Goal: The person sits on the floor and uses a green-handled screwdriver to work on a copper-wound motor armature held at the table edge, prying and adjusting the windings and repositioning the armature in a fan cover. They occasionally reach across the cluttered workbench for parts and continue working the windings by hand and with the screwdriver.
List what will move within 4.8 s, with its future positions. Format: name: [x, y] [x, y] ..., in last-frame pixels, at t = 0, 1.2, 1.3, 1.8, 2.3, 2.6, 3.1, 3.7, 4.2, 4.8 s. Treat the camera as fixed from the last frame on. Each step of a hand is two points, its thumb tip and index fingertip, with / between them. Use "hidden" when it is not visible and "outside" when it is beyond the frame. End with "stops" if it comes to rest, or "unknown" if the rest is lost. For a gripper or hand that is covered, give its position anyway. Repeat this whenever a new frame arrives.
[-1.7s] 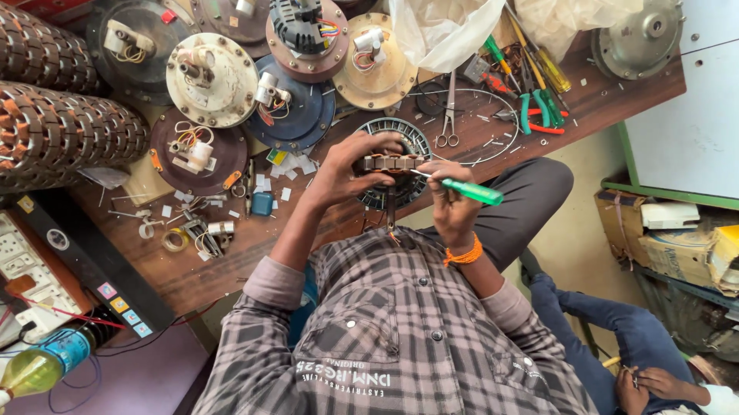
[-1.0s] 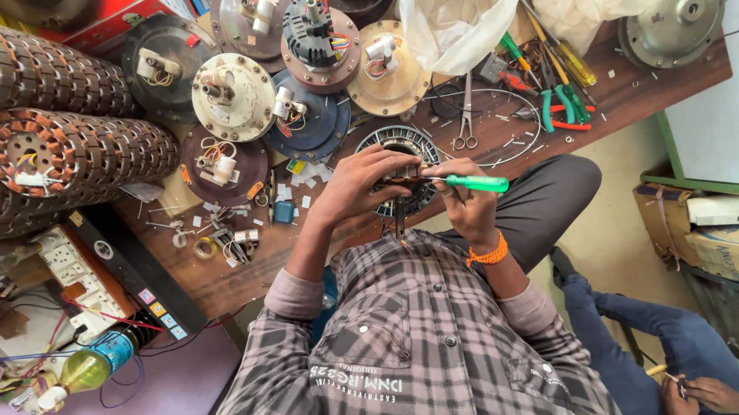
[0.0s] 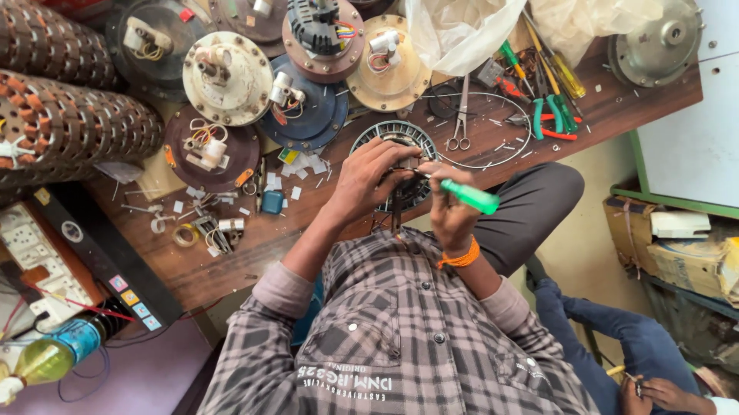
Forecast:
green-handled screwdriver: [457, 190] [476, 160] [474, 163] [471, 171] [470, 178] [462, 184] [473, 172] [466, 185] [454, 197] [462, 172]
right hand: [435, 177]/[438, 170] [451, 161]/[452, 151] [450, 165]/[452, 152] [445, 169]/[450, 156] [443, 170]/[449, 164] [430, 173]/[436, 171] [448, 169]/[454, 162] [437, 174]/[440, 169] [434, 182]/[431, 178] [445, 158]/[446, 153]

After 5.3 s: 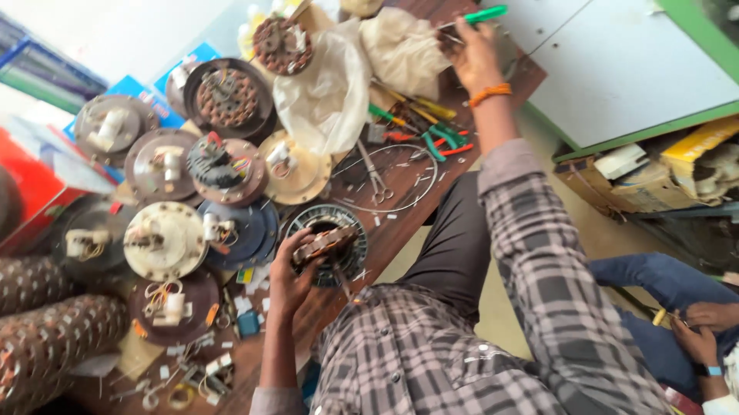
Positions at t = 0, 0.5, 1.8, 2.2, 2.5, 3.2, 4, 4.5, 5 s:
green-handled screwdriver: [473, 18] hidden [375, 211] [374, 208] [371, 213] [377, 238] [364, 219] [373, 210] [378, 214]
left hand: [321, 257]/[310, 227] [317, 264]/[300, 228] [333, 255]/[321, 231] [336, 256]/[317, 224] [334, 250]/[319, 228] [335, 243]/[319, 225] [332, 240]/[315, 222] [331, 252]/[316, 230] [334, 253]/[321, 230]
right hand: outside [448, 15]/[442, 14] [357, 226]/[355, 216] [354, 222]/[353, 212] [353, 227]/[351, 218] [349, 236]/[349, 230] [345, 227]/[343, 218] [352, 220]/[354, 211] [357, 225]/[358, 216]

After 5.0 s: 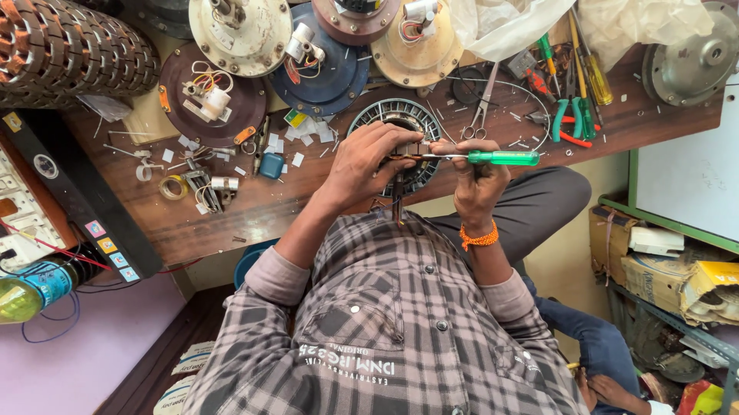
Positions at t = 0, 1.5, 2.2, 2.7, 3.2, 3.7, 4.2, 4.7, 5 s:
green-handled screwdriver: [483, 158] [461, 172] [450, 190] [448, 194] [454, 157] [458, 158] [445, 159] [437, 185] [452, 172]
copper-wound motor armature with shaft: [404, 152] [400, 152] [396, 153] [395, 153] [389, 151] stops
left hand: [412, 164]/[419, 134] [408, 166]/[415, 136] [408, 163]/[414, 135] [407, 163]/[414, 135] [402, 170]/[406, 123] [399, 165]/[405, 136] [398, 173]/[396, 120] [398, 161]/[402, 133] [401, 161]/[404, 133]
right hand: [456, 154]/[460, 145] [436, 162]/[440, 153] [426, 166]/[429, 163] [426, 169]/[430, 167] [427, 153]/[431, 143] [430, 156]/[435, 147] [418, 156]/[422, 146] [413, 163]/[416, 156] [427, 160]/[431, 153]

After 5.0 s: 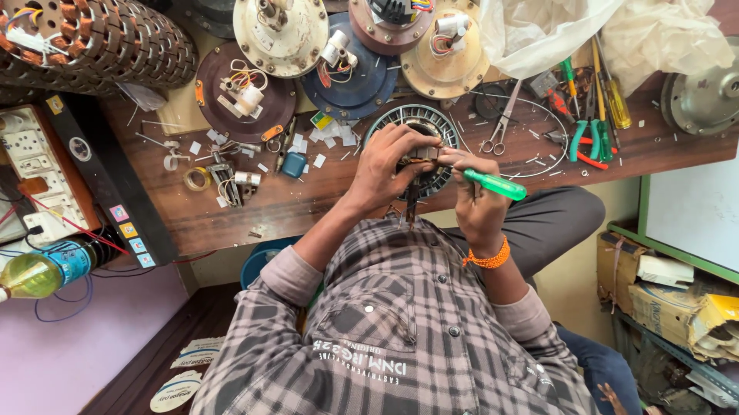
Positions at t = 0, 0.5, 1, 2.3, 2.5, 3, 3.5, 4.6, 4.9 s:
green-handled screwdriver: [480, 180] [490, 178] [501, 168] [496, 174] [491, 174] [491, 185] [477, 189] [449, 210] [485, 173]
left hand: [430, 167]/[436, 139] [432, 165]/[439, 137] [440, 176]/[448, 145] [434, 184]/[445, 148] [435, 180]/[446, 147] [429, 183]/[440, 147] [438, 180]/[441, 144] [430, 177]/[436, 148] [417, 188]/[419, 136]
right hand: [457, 167]/[461, 160] [462, 168]/[469, 162] [471, 164]/[477, 158] [469, 169]/[476, 163] [463, 170]/[470, 163] [460, 176]/[468, 169] [451, 178]/[454, 171] [435, 183]/[438, 180] [457, 167]/[461, 159]

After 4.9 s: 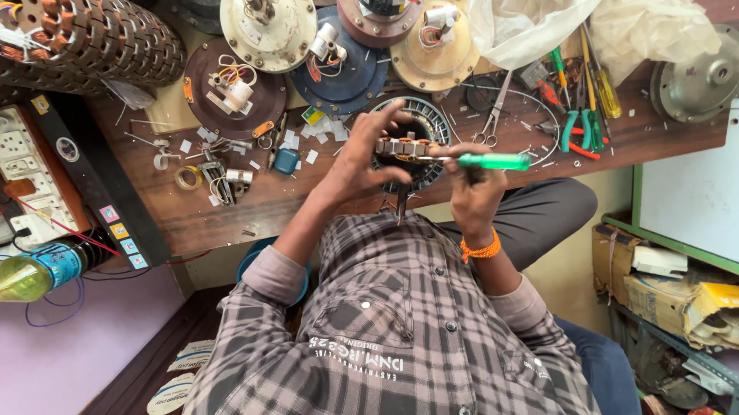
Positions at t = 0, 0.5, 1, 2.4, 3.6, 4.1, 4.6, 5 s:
green-handled screwdriver: [476, 160] [474, 157] [469, 152] [474, 158] [451, 180] [455, 180] [485, 161] [480, 175]
left hand: [409, 178]/[409, 125] [403, 161]/[409, 131] [406, 158]/[414, 123] [405, 156]/[412, 125] [409, 159]/[418, 129] [414, 157]/[426, 127] [418, 168]/[425, 129] [398, 192]/[415, 163]
right hand: [447, 155]/[452, 148] [446, 156]/[453, 145] [439, 150]/[443, 140] [442, 153]/[451, 145] [425, 159]/[430, 153] [427, 159]/[434, 156] [459, 158]/[463, 154] [453, 174]/[456, 167]

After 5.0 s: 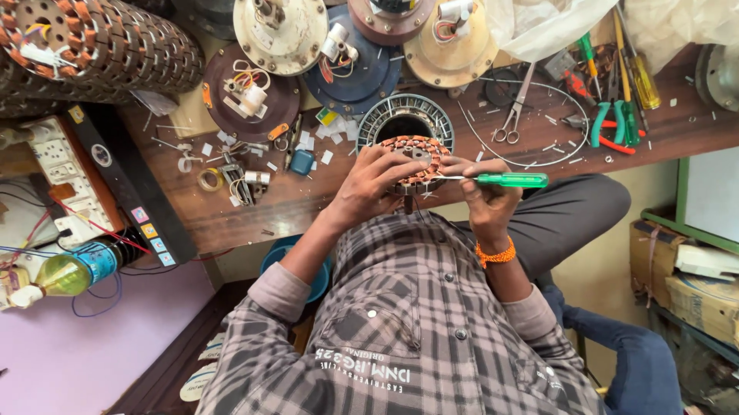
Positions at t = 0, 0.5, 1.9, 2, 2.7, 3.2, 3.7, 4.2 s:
green-handled screwdriver: [493, 179] [495, 156] [470, 148] [466, 157] [486, 125] [530, 160] [504, 156] [501, 158]
copper-wound motor armature with shaft: [411, 160] [416, 139] [412, 124] [414, 126] [421, 123] [388, 136] [388, 131] [382, 130]
left hand: [409, 195]/[424, 166] [412, 153]/[427, 124] [419, 138]/[429, 104] [419, 138]/[429, 104] [410, 137]/[423, 101] [391, 146]/[400, 111] [393, 139]/[402, 112] [389, 139]/[398, 109]
right hand: [464, 178]/[468, 170] [467, 152]/[470, 146] [439, 136]/[447, 128] [437, 139]/[443, 132] [451, 128]/[455, 118] [519, 148]/[519, 142] [490, 148]/[489, 144] [488, 152]/[488, 150]

